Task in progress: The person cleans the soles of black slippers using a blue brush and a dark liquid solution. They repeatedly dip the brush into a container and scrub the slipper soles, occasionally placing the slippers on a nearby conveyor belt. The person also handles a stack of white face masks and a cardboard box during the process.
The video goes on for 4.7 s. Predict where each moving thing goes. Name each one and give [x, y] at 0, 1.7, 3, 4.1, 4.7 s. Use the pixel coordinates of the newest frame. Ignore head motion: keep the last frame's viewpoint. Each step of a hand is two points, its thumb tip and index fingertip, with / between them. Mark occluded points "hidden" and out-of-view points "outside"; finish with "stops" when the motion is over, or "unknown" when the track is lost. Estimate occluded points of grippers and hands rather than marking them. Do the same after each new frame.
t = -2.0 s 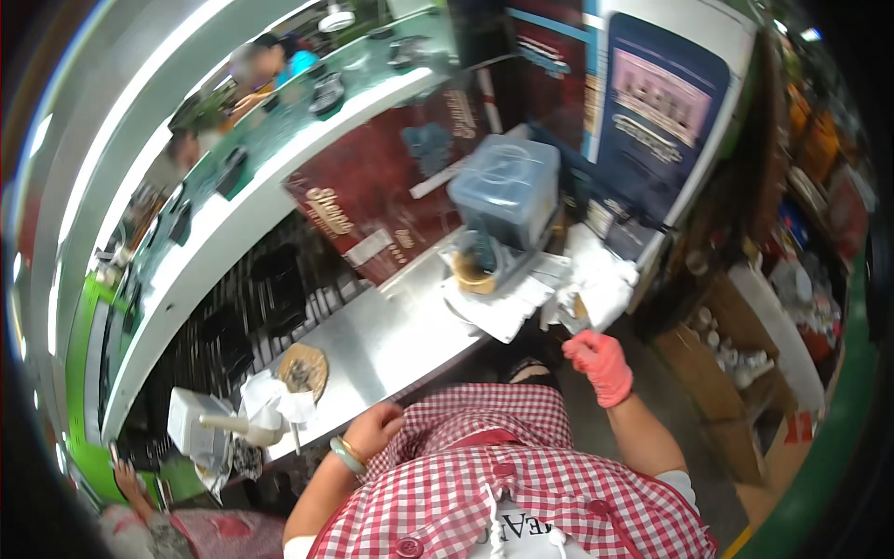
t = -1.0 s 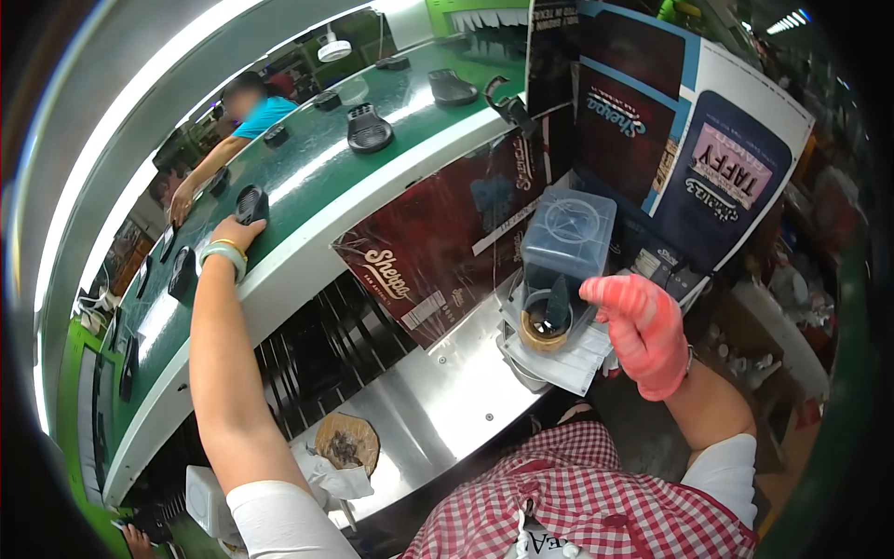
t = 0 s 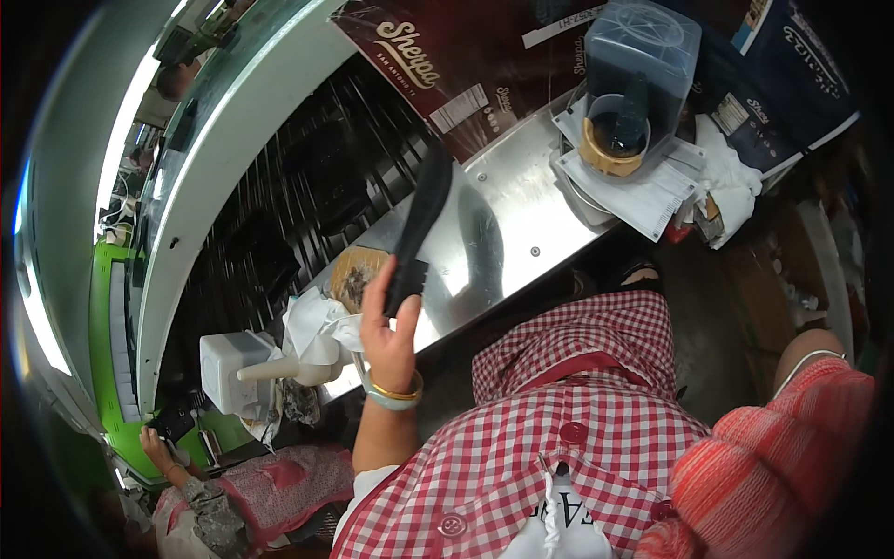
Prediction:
black slipper sole: [420, 226] [491, 208] [491, 208] [486, 223] [475, 241]
left hand: [414, 300]/[391, 260] [412, 294]/[429, 274] unknown
right hand: [666, 465]/[642, 475] [648, 80]/[647, 61] [719, 110]/[709, 84] [622, 109]/[623, 103] [641, 107]/[641, 96]

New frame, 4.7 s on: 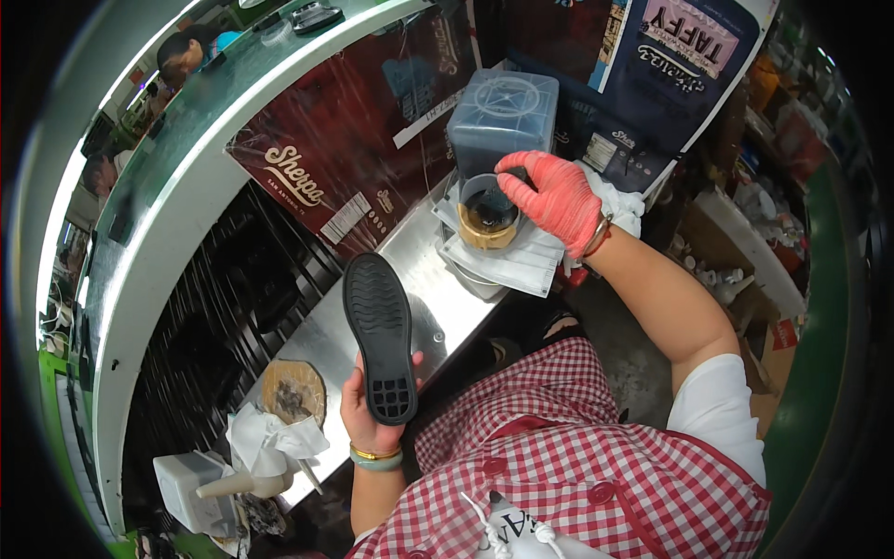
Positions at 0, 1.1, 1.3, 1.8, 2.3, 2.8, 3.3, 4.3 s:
black slipper sole: [381, 337] [399, 335] [399, 335] [403, 332] [396, 322] [390, 318] [402, 316] [449, 399]
blue brush: [501, 194] [470, 257] [427, 304] [409, 322] [409, 335] [409, 356] [411, 374] [388, 418]
left hand: [359, 374]/[371, 336] [350, 369]/[385, 334] [349, 373]/[390, 333] [346, 375]/[396, 331] [345, 368]/[385, 322] [341, 364]/[376, 316] [344, 360]/[385, 314] [372, 360]/[451, 351]
right hand: [505, 180]/[505, 169] [512, 209]/[497, 215] [468, 258]/[455, 262] [444, 289]/[434, 288] [440, 303]/[433, 306] [435, 321]/[428, 323] [435, 339]/[431, 338] [425, 390]/[398, 383]

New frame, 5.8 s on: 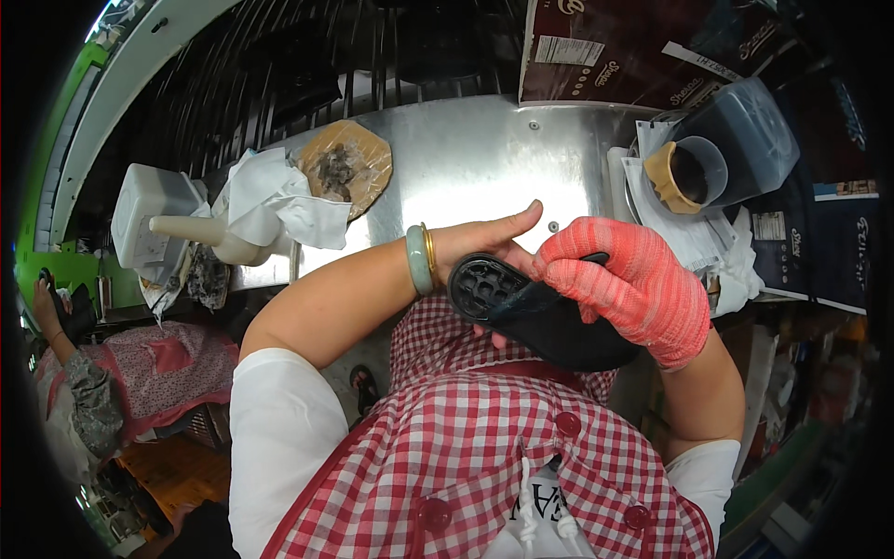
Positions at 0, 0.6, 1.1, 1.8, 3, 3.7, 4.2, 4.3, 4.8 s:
black slipper sole: [538, 319] [534, 303] [491, 151] [534, 188] [549, 186] [543, 180] [540, 197] [541, 204] [478, 240]
blue brush: [541, 293] [587, 311] [735, 191] [677, 207] [605, 210] [578, 236] [559, 259] [552, 260] [497, 234]
left hand: [531, 200]/[562, 291] [516, 205]/[545, 283] [411, 142]/[467, 140] [467, 215]/[524, 212] [493, 223]/[544, 212] [476, 203]/[535, 207] [467, 199]/[533, 212] [463, 199]/[528, 213] [450, 188]/[497, 224]
right hand: [560, 272]/[547, 267] [614, 299]/[602, 292] [764, 194]/[754, 185] [733, 209]/[710, 195] [643, 206]/[621, 198] [617, 222]/[597, 216] [592, 244]/[577, 232] [586, 245]/[571, 232] [520, 205]/[500, 214]

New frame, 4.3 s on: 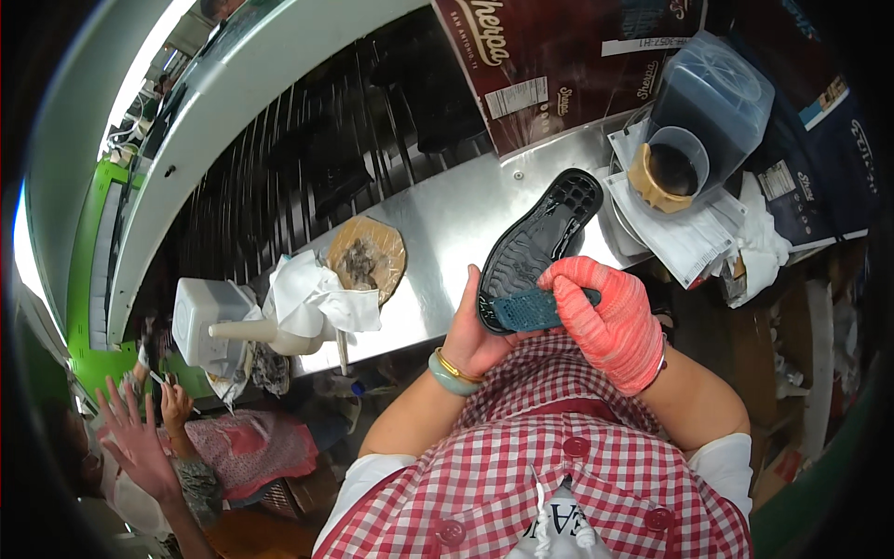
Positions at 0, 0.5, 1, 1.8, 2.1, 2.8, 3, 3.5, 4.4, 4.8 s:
black slipper sole: [536, 250] [493, 299] [483, 293] [496, 287] [495, 285] [495, 290] [503, 286] [454, 286] [441, 397] [457, 359]
blue brush: [535, 309] [483, 298] [462, 280] [497, 273] [523, 277] [481, 281] [527, 292] [676, 168] [683, 215] [697, 191]
left hand: [466, 266]/[528, 262] [454, 259]/[504, 279] [447, 245]/[475, 283] [452, 236]/[471, 281] [452, 231]/[468, 281] [465, 238]/[478, 279] [464, 237]/[482, 278] [420, 359]/[454, 278] [398, 429]/[307, 346] [390, 409]/[300, 295]
right hand: [562, 286]/[549, 278] [493, 269]/[486, 278] [464, 250]/[467, 260] [491, 251]/[492, 259] [522, 259]/[526, 266] [516, 314]/[501, 294] [564, 314]/[550, 289] [739, 206]/[724, 170] [751, 216]/[724, 198] [755, 193]/[728, 176]

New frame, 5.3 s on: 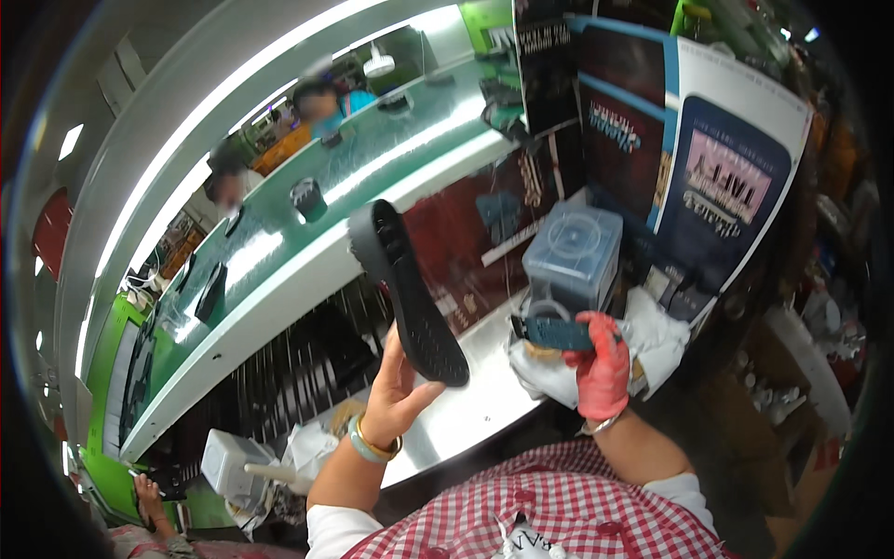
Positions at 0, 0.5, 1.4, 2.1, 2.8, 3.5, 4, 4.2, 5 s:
black slipper sole: [408, 293] [429, 119] [429, 119] hidden hidden hidden hidden hidden hidden
black slipper sole: [307, 198] [307, 198] [290, 179] [433, 410] [466, 401] [463, 400] [458, 387] [463, 389] [489, 427]
blue brush: [559, 333] [582, 343] [562, 333] [559, 328] [562, 330] [473, 400] [466, 419] [467, 426] [454, 435]
left hand: [439, 382]/[415, 321] [448, 139]/[452, 142] [274, 179]/[287, 188] [434, 440]/[443, 414] [435, 413]/[463, 396] [415, 416]/[460, 395] [413, 403]/[454, 381] [414, 404]/[456, 381] [433, 401]/[494, 407]
right hand: [603, 320]/[590, 317] [622, 334]/[609, 331] [603, 324]/[594, 317] [567, 317]/[570, 312] [573, 312]/[574, 312] [485, 378]/[483, 378] [478, 403]/[476, 402] [477, 411]/[474, 409] [452, 411]/[457, 418]

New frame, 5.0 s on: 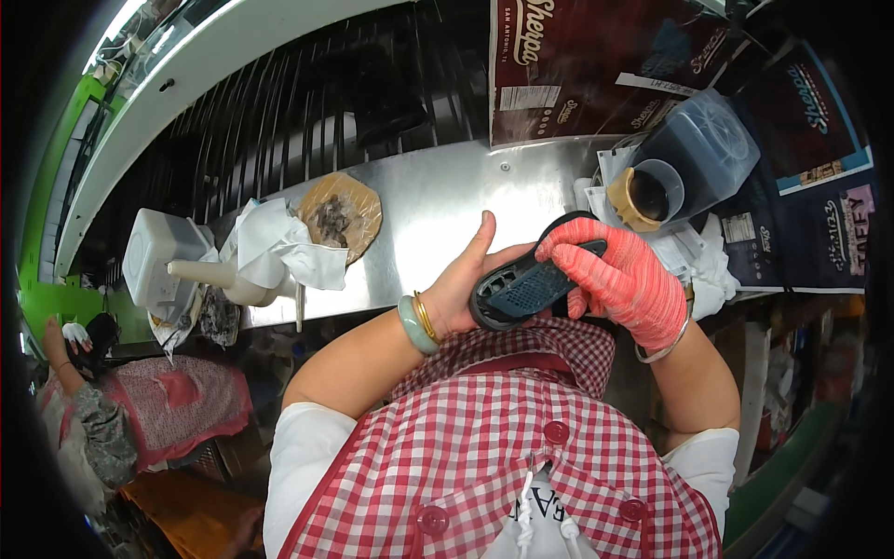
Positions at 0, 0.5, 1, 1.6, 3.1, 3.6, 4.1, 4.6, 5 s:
black slipper sole: [531, 275] [521, 303] [521, 309] [492, 186] [530, 207] [532, 218] [532, 217] [525, 223] [523, 245]
blue brush: [539, 284] [515, 289] [515, 290] [643, 230] [575, 243] [603, 206] [584, 243] [554, 285] [528, 288]
left hand: [481, 212]/[548, 252] [494, 215]/[548, 269] [489, 213]/[532, 290] [444, 190]/[477, 177] [473, 230]/[532, 220] [476, 244]/[533, 234] [475, 242]/[535, 238] [461, 238]/[527, 238] [449, 232]/[518, 245]
right hand: [563, 246]/[546, 257] [526, 252]/[518, 265] [525, 260]/[519, 271] [701, 221]/[677, 216] [616, 230]/[591, 222] [640, 203]/[619, 192] [622, 226]/[597, 224] [587, 263]/[564, 265] [557, 263]/[535, 267]

